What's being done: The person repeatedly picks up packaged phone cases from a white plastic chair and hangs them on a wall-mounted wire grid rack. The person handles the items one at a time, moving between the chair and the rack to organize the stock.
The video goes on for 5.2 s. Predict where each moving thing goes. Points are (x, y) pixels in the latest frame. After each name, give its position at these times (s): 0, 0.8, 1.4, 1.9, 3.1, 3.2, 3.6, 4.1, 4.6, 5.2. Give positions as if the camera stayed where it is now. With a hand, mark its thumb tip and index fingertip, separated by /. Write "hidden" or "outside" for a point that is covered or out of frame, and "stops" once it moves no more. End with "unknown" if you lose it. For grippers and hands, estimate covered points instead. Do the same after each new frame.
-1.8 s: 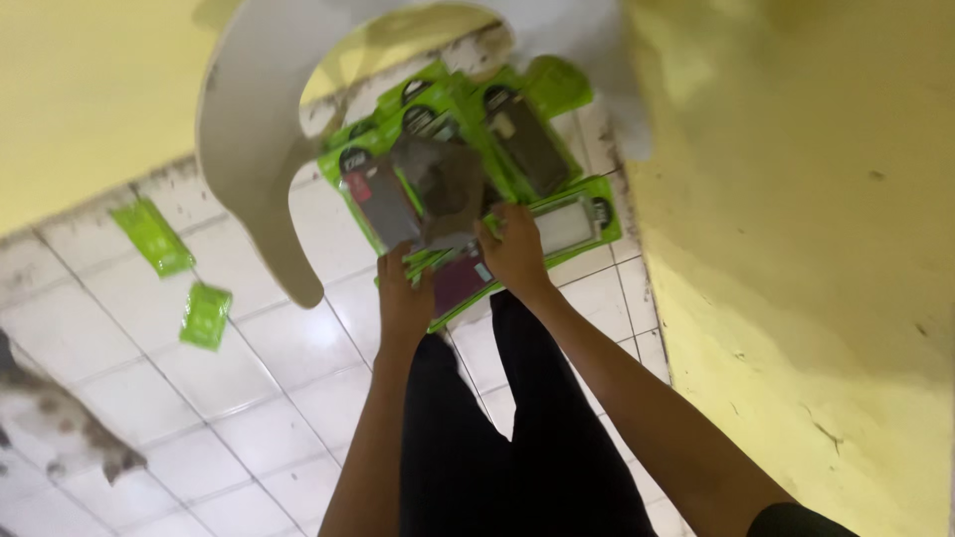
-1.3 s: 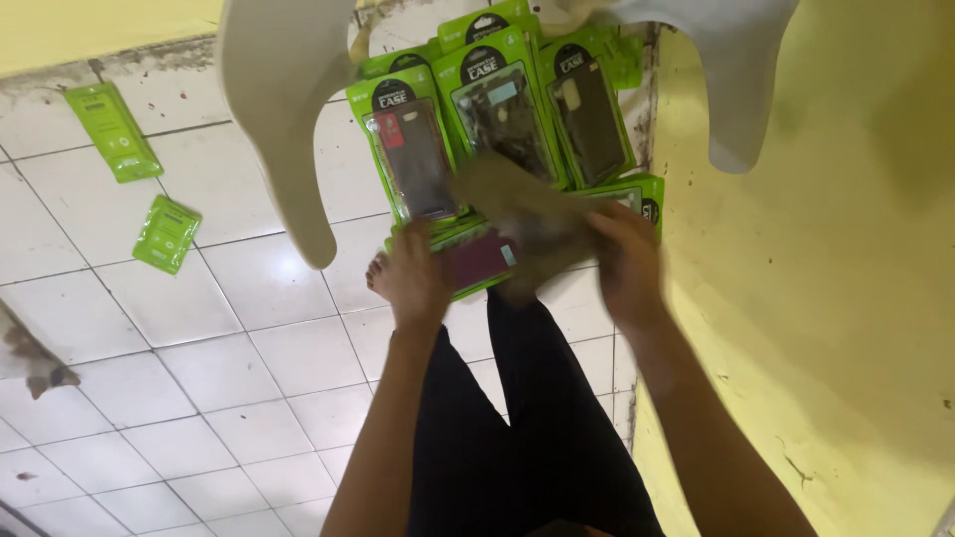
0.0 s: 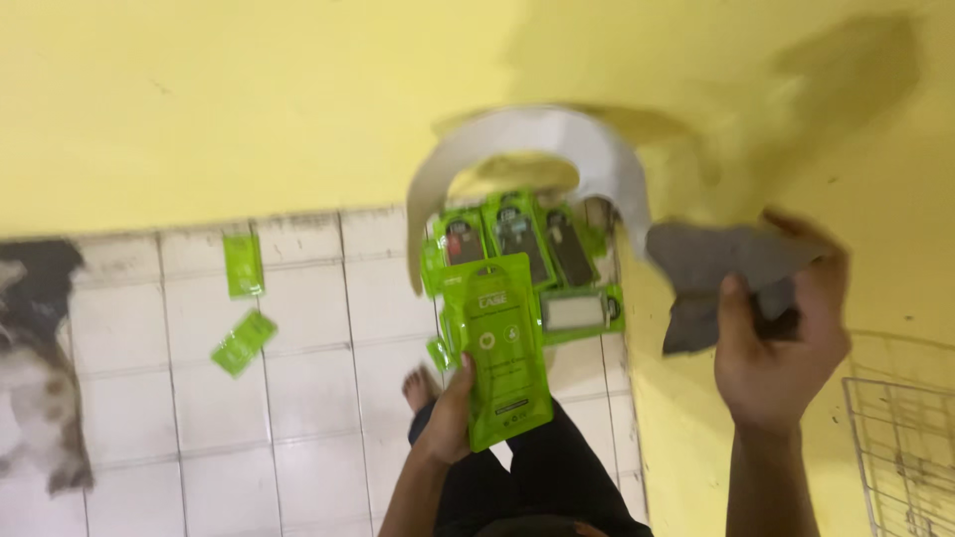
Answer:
gray-brown cloth: (724, 276) outside (349, 524) (387, 488) (548, 271) (539, 280) (525, 285) (532, 300) (485, 405) hidden
maroon phone case in green package: (500, 351) outside (123, 432) (337, 448) (480, 332) (485, 339) (486, 357) (479, 371) (324, 415) outside
left hand: (466, 354)/(503, 349) (121, 520)/(260, 421) (24, 420)/(137, 338) (360, 415)/(359, 323) (467, 329)/(465, 323) (469, 335)/(466, 332) (470, 352)/(468, 349) (465, 367)/(461, 357) (281, 459)/(314, 398) outside
right hand: (738, 295)/(765, 260) outside (390, 462)/(386, 432) (445, 475)/(431, 428) (561, 267)/(559, 262) (556, 273)/(552, 264) (544, 294)/(539, 283) (559, 315)/(553, 292) (324, 446)/(328, 398) outside

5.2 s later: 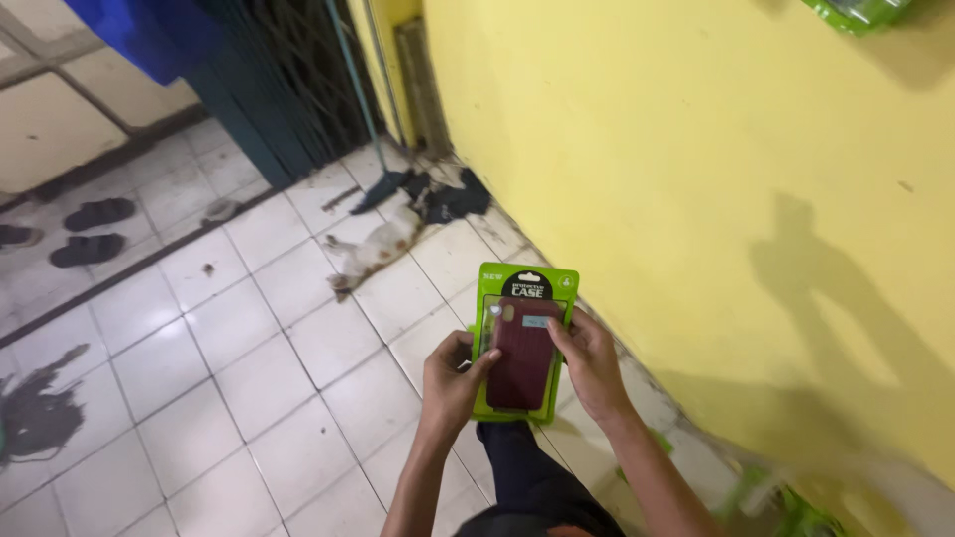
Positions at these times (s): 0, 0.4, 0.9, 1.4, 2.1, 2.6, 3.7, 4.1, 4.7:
maroon phone case in green package: (522, 346) (438, 238) (437, 87) outside hidden hidden hidden hidden hidden
left hand: (496, 353)/(490, 352) (416, 250)/(409, 257) (411, 93)/(407, 102) outside unknown
right hand: (550, 324)/(538, 312) (456, 214)/(449, 209) (450, 88)/(452, 85) outside unknown

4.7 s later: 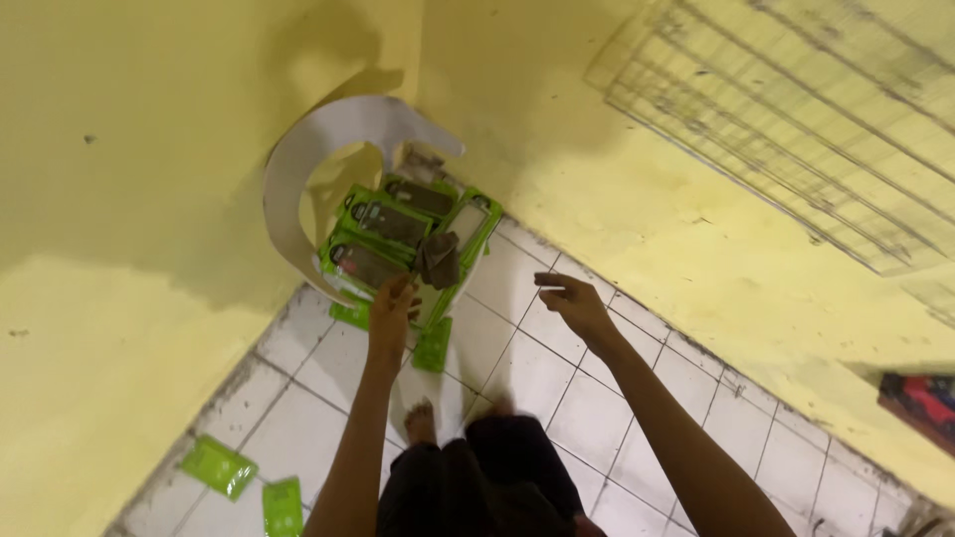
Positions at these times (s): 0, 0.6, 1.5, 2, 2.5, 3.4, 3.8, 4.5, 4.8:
gray-brown cloth: (437, 260) (463, 249) (468, 248) (498, 222) (509, 112) (506, 205) (446, 205) (474, 202) (495, 125)
black patterned phone case in green package: (388, 222) (388, 222) (423, 211) (431, 236) (479, 222) (436, 256) (455, 251) (420, 223) (452, 178)
left hand: (408, 291)/(408, 278) (444, 264)/(433, 262) (434, 222)/(415, 227) (438, 242)/(418, 236) (481, 232)/(465, 208) (398, 273)/(386, 255) (414, 264)/(439, 216) (379, 233)/(406, 185) (410, 174)/(424, 131)
right hand: (544, 293)/(538, 276) (470, 238)/(466, 214) (475, 244)/(464, 223) (506, 223)/(498, 223) (536, 176)/(527, 141) (509, 211)/(495, 214) (468, 250)/(436, 198) (525, 264)/(468, 225) (522, 197)/(468, 151)

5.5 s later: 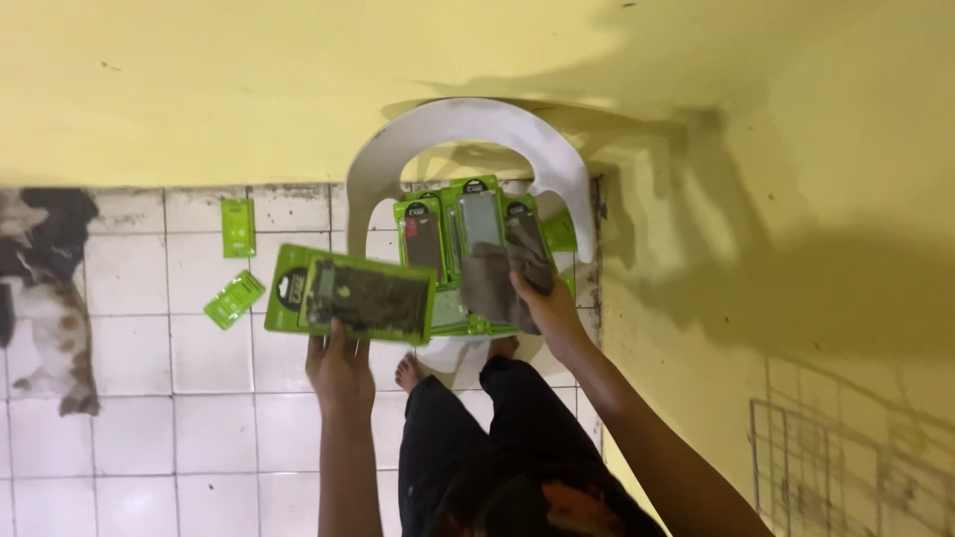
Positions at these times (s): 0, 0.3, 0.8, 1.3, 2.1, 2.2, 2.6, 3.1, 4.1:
gray-brown cloth: (501, 279) (467, 276) (477, 271) (471, 281) (362, 474) (362, 474) hidden hidden hidden
black patterned phone case in green package: (355, 297) (386, 310) (402, 319) (401, 332) outside outside outside outside hidden
left hand: (337, 326)/(328, 307) (369, 331)/(362, 319) (384, 335)/(378, 324) (381, 349)/(378, 335) outside outside outside outside unknown
right hand: (513, 276)/(517, 271) (478, 283)/(482, 280) (494, 277)/(498, 269) (490, 302)/(499, 281) (155, 529)/(180, 521) outside outside outside unknown

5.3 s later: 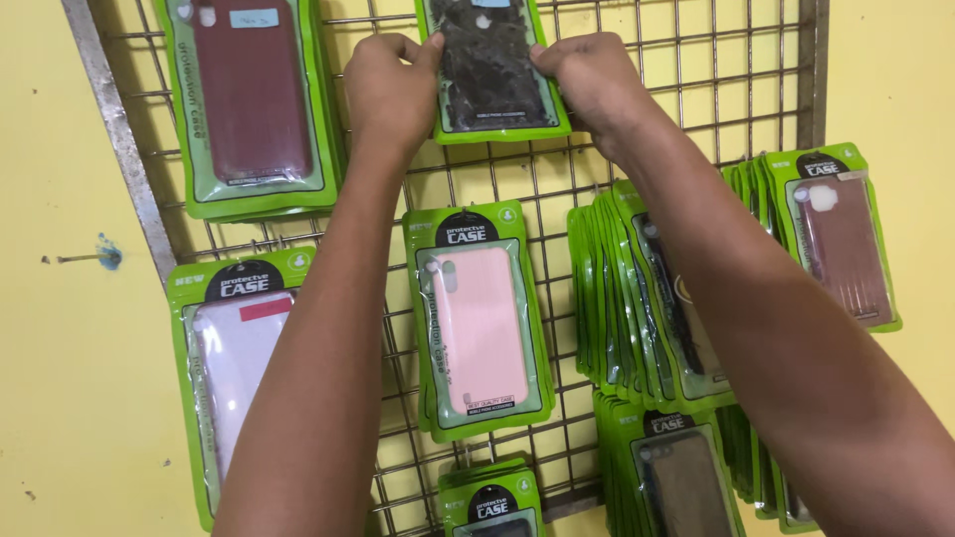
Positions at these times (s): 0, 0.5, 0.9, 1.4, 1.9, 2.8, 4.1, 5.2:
black patterned phone case in green package: (488, 48) (503, 44) (497, 61) (497, 115) hidden hidden hidden hidden
left hand: (439, 40)/(423, 84) (438, 12)/(423, 28) (446, 60)/(434, 93) (462, 119)/(433, 99) (479, 432)/(478, 403) outside outside outside
right hand: (536, 53)/(527, 77) (552, 30)/(551, 48) (540, 58)/(533, 82) (559, 98)/(567, 135) (677, 450)/(634, 464) unknown

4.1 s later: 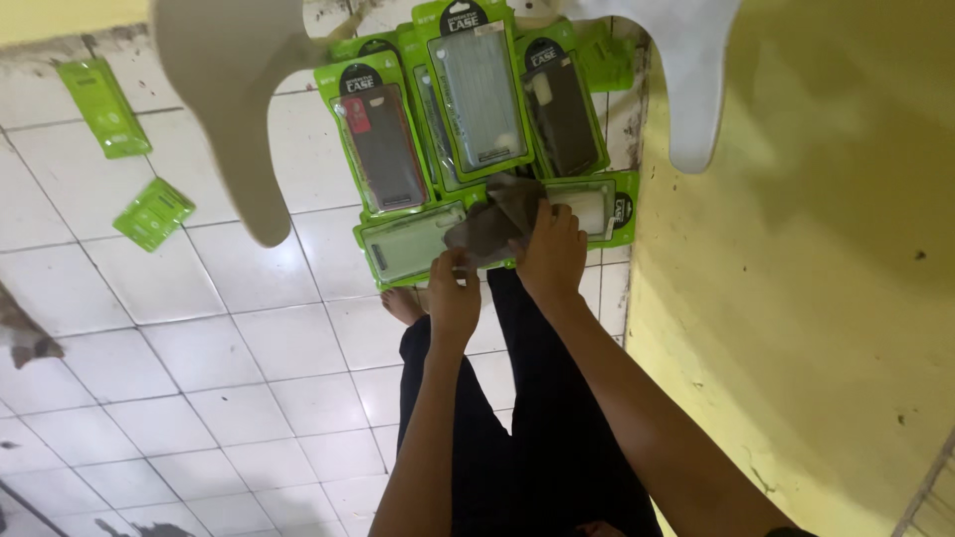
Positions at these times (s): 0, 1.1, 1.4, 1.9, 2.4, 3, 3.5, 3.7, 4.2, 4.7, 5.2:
gray-brown cloth: (495, 221) (667, 371) outside hidden hidden outside hidden hidden hidden hidden outside
light blue phone case in green package: (477, 90) (476, 163) (489, 323) (376, 448) (207, 446) (352, 447) (312, 527) (254, 516) outside outside (437, 405)
left hand: (471, 264)/(463, 248) (451, 229)/(446, 209) (463, 524)/(481, 435) outside outside outside outside outside unknown
right hand: (518, 241)/(547, 197) (646, 380)/(655, 345) outside outside outside outside outside unknown

